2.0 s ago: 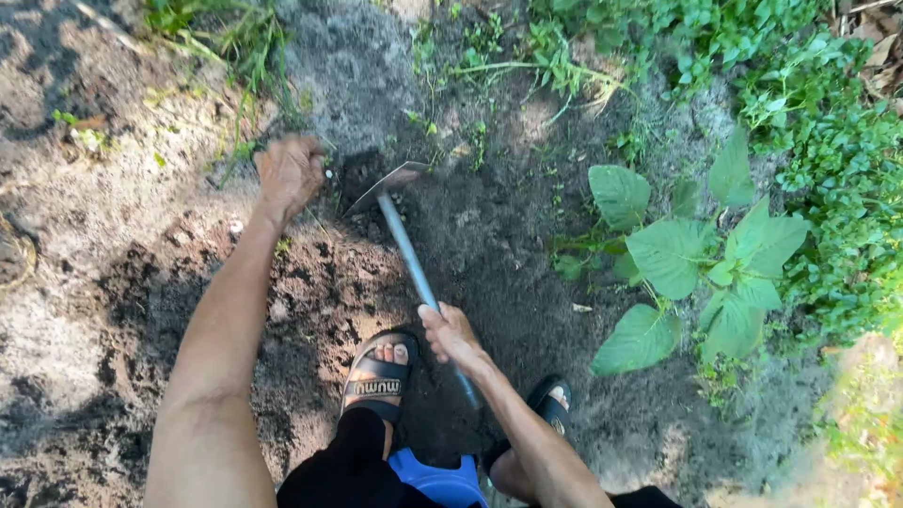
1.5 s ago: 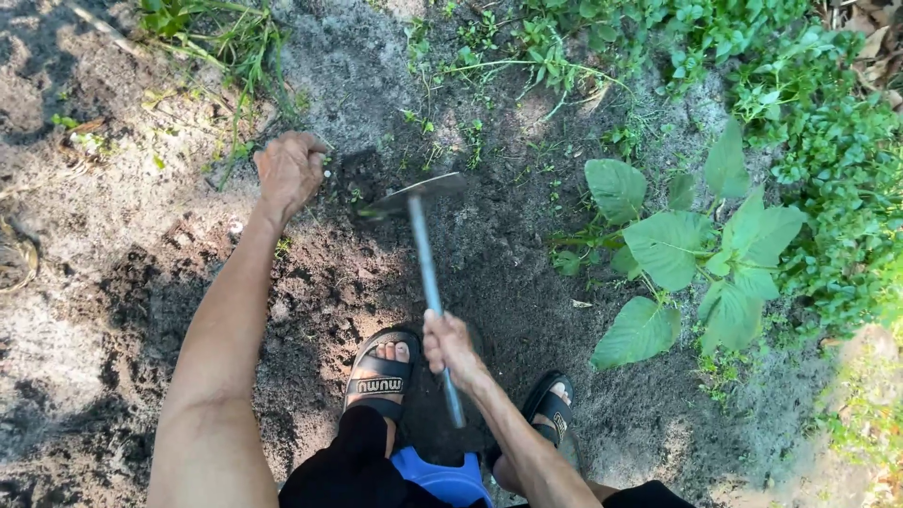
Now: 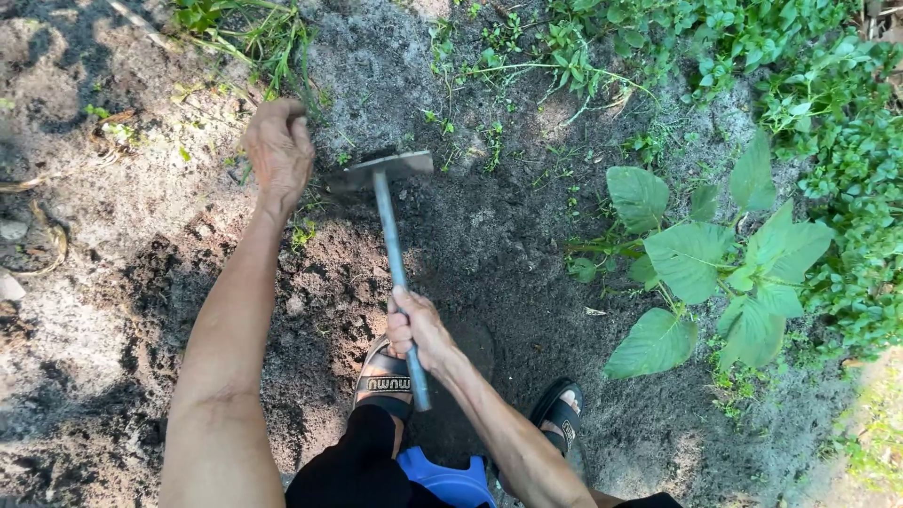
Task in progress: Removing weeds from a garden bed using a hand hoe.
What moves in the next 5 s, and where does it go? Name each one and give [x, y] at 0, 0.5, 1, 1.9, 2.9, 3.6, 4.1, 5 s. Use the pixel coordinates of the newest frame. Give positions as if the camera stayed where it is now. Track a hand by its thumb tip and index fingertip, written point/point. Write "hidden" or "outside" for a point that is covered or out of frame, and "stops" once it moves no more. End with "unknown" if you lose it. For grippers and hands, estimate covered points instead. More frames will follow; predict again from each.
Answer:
hand hoe with metal handle: [391, 240] [355, 239] [396, 239] [438, 162] [413, 196] [387, 271] [352, 246] [420, 245]
left hand: [291, 118]/[303, 107] [272, 105]/[284, 96] [271, 115]/[284, 104] [283, 131]/[294, 122] [288, 142]/[298, 134] [278, 149]/[292, 143] [262, 140]/[276, 134] [283, 138]/[290, 133]
right hand: [401, 284]/[397, 306] [377, 282]/[377, 302] [424, 280]/[422, 300] [446, 217]/[441, 235] [411, 259]/[410, 276] [402, 322]/[403, 340] [379, 292]/[378, 310] [427, 298]/[422, 316]

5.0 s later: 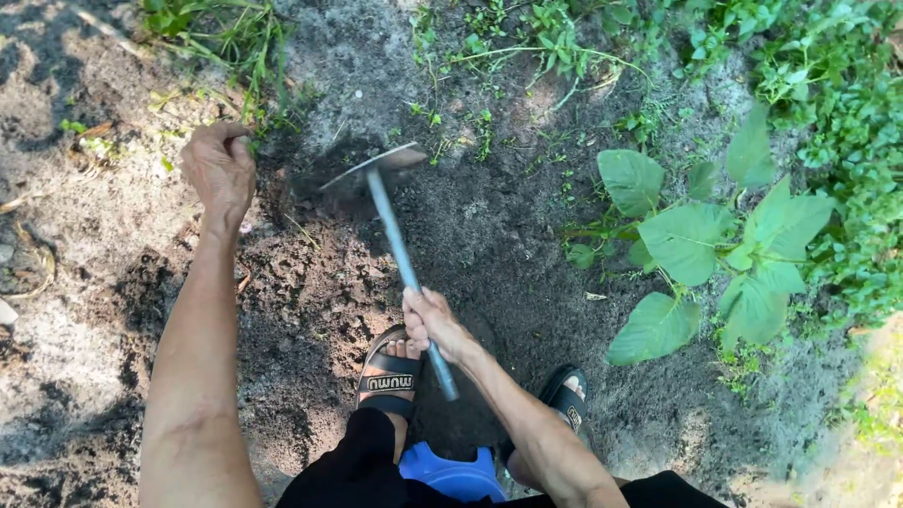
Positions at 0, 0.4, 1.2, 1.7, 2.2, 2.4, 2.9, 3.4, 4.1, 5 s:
hand hoe with metal handle: [395, 237] [514, 272] [499, 275] [539, 224] [505, 206] [553, 232] [503, 236] [514, 245] [518, 168] [518, 228]
left hand: [239, 140]/[246, 134] [244, 138]/[258, 137] [436, 137]/[441, 125] unknown
right hand: [408, 291]/[406, 310] [530, 308]/[528, 327] [501, 335]/[508, 342] [540, 264]/[532, 282] [553, 204]/[550, 198] [590, 264]/[598, 265] [512, 296]/[516, 293] [518, 288]/[522, 280] [529, 226]/[524, 199] [522, 281]/[524, 249]

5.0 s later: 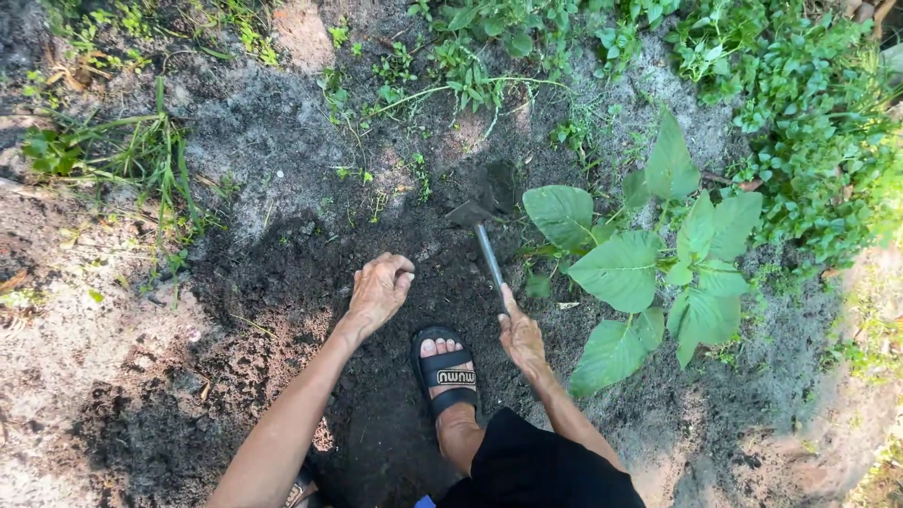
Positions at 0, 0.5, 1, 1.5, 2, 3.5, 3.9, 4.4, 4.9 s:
hand hoe with metal handle: [491, 262] [515, 241] [498, 264] [490, 226] [492, 282] [510, 312] [517, 315] [525, 315] [507, 309]
small grass sprig: hidden hidden hidden [494, 291] [494, 291] [494, 291] [494, 291] [494, 291] [481, 239]
left hand: [407, 278]/[413, 274] [408, 286]/[413, 282] [408, 288]/[415, 285] [407, 289]/[411, 286] [395, 294]/[399, 289] [412, 316]/[413, 311] [405, 320]/[405, 315] [453, 311]/[455, 286] [420, 256]/[415, 257]
right hand: [504, 317]/[501, 283] [515, 302]/[515, 300] [507, 329]/[508, 295] [507, 278]/[503, 239] [516, 345]/[514, 306] [518, 358]/[520, 337] [524, 352]/[531, 325] [529, 341]/[539, 322] [521, 361]/[523, 338]

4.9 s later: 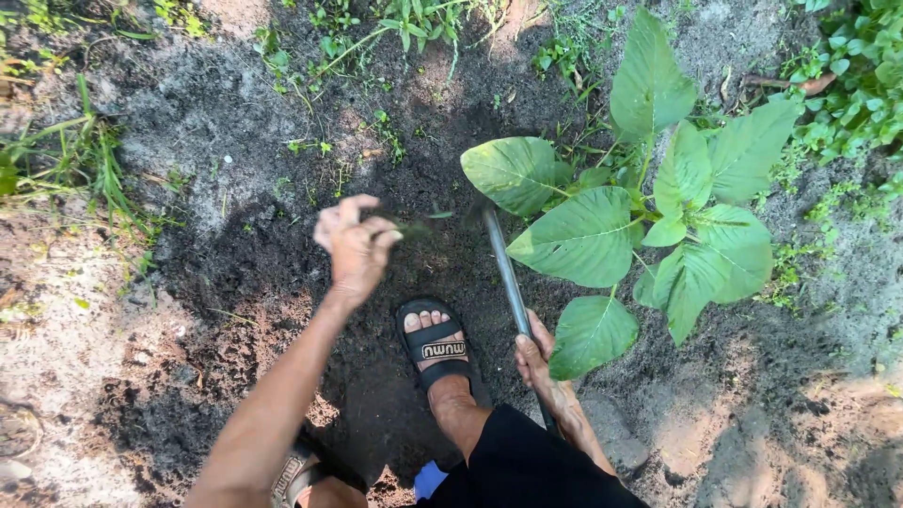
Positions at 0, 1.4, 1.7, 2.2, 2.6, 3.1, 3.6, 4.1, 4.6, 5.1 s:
hand hoe with metal handle: [508, 277] [391, 133] [413, 142] [415, 160] [459, 177] [469, 164] [450, 179] [444, 154] [436, 98] [474, 134]
long-stemmed weed: [412, 20] [412, 20] [412, 20] [412, 20] [412, 20] [412, 20] [412, 20] [412, 20] [412, 20] [447, 13]
left hand: [401, 229]/[395, 230] [325, 258]/[319, 244] [330, 264]/[324, 251] [354, 271]/[350, 261] [357, 267]/[356, 256] [353, 259]/[352, 248] [350, 253]/[347, 248] [331, 225]/[328, 213] [307, 153]/[302, 125] [362, 72]/[363, 41]
right hand: [523, 335]/[529, 307] [428, 182]/[412, 152] [444, 199]/[434, 164] [453, 218]/[439, 181] [478, 237]/[475, 201] [492, 220]/[490, 202] [476, 232]/[475, 197] [459, 168]/[436, 163] [430, 127]/[430, 140] [470, 197]/[476, 204]

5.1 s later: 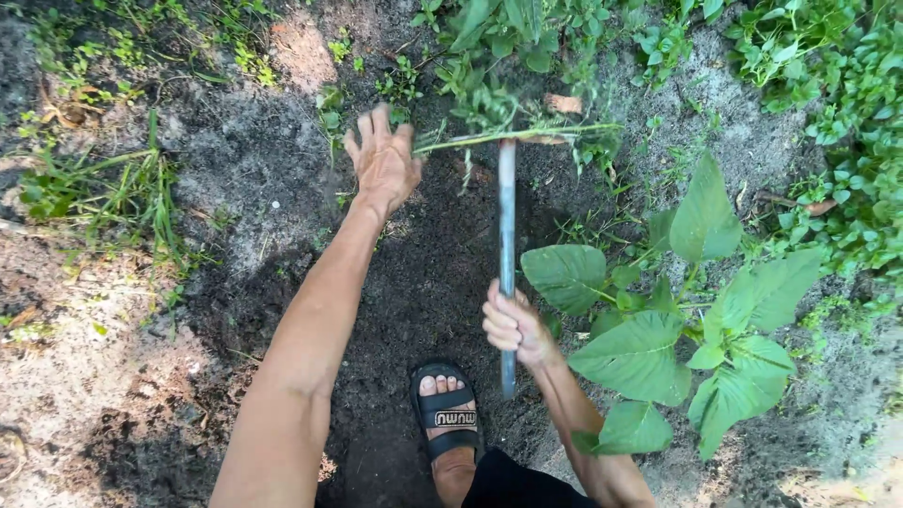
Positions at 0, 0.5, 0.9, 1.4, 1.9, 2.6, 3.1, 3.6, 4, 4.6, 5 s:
hand hoe with metal handle: [506, 233] [407, 276] [272, 344] [202, 386] [116, 477] [228, 374] [230, 403] [244, 452] [258, 428] [373, 371] [476, 339]
long-stemmed weed: [508, 135] [190, 139] outside outside outside outside outside outside outside hidden hidden
left hand: [404, 158]/[410, 132] [143, 265]/[109, 244] outside outside outside outside outside outside outside [198, 477]/[194, 454] [277, 424]/[284, 400]
right hand: [497, 292]/[502, 300] [410, 330]/[418, 335] [315, 390]/[322, 384] [270, 421]/[283, 409] [196, 471]/[209, 456] [304, 374]/[317, 364] [296, 407]/[306, 394] [302, 457]/[321, 452] [305, 456]/[325, 454] [386, 416]/[395, 427] [476, 389]/[481, 403]

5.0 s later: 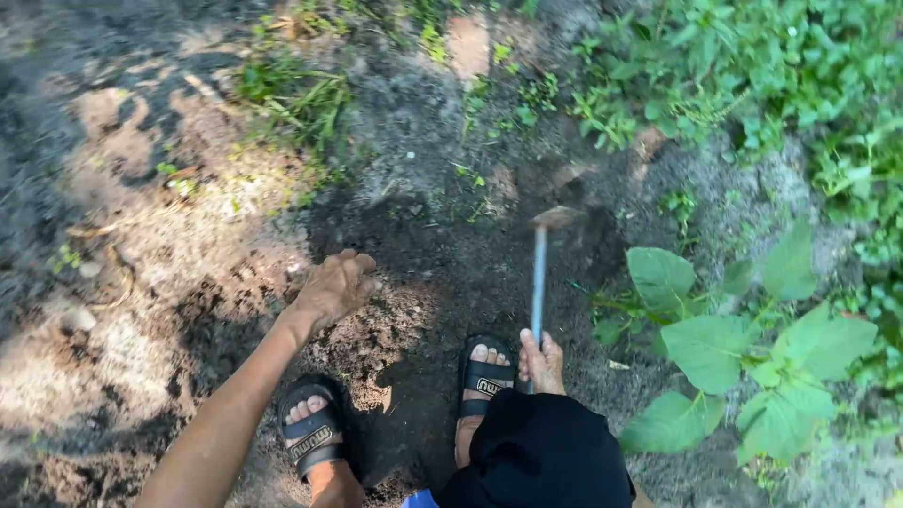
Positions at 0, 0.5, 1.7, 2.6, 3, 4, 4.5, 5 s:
hand hoe with metal handle: [539, 286] [517, 241] [495, 280] [501, 271] [502, 276] [507, 257] [508, 264] [520, 252]
small clump of weed seedlings: [473, 181] [473, 181] [473, 181] [473, 181] [473, 181] [346, 204] [311, 164] hidden
left hand: [368, 283]/[375, 269] [439, 285]/[439, 276] [440, 233]/[449, 213] [441, 224]/[440, 211] [443, 210]/[445, 208] [319, 229]/[309, 236] [300, 188]/[296, 193] [264, 148]/[265, 133]
right hand: [526, 330]/[526, 345] [521, 275]/[512, 291] [499, 307]/[489, 331] [508, 300]/[499, 326] [507, 303]/[499, 327] [513, 287]/[510, 280] [513, 317]/[522, 297] [522, 286]/[530, 265]

